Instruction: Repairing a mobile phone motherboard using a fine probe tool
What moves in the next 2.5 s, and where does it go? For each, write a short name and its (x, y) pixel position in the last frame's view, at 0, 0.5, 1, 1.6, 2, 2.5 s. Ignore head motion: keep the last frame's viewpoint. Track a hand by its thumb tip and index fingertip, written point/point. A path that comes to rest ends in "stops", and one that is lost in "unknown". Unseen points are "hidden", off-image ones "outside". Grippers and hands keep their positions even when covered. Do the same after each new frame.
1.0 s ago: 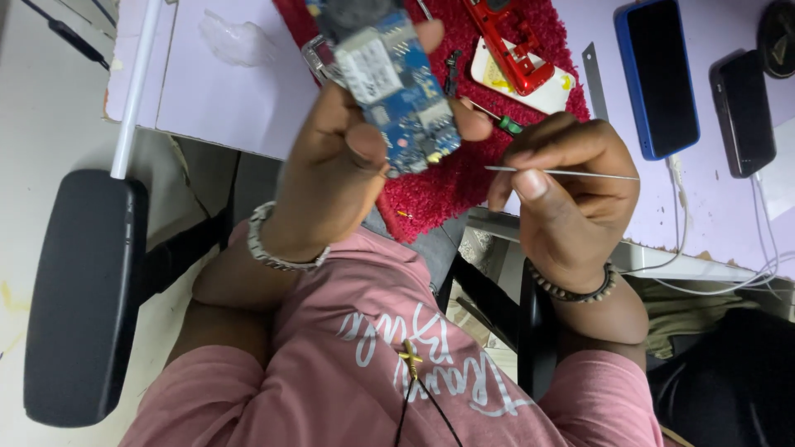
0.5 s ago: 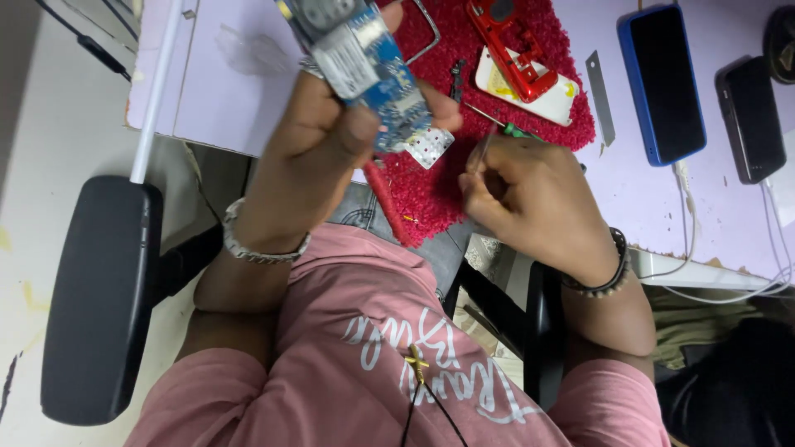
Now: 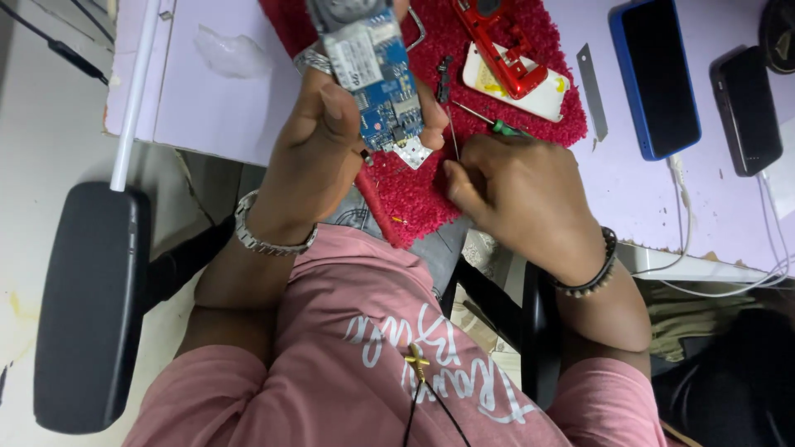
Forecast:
blue phone motherboard: (371, 65) (388, 61) (371, 54) (409, 73) (415, 63) (419, 66)
thin metal probe tool: (456, 147) (458, 166) (460, 194) (471, 166) (516, 173) (504, 126)
left hand: (339, 102)/(401, 14) (360, 94)/(370, 119) (337, 79)/(419, 95) (375, 106)/(443, 106) (399, 102)/(427, 61) (406, 92)/(450, 46)
right hand: (450, 170)/(471, 182) (447, 172)/(455, 178) (457, 173)/(447, 154) (494, 190)/(466, 175) (468, 157)/(481, 173) (477, 125)/(520, 116)

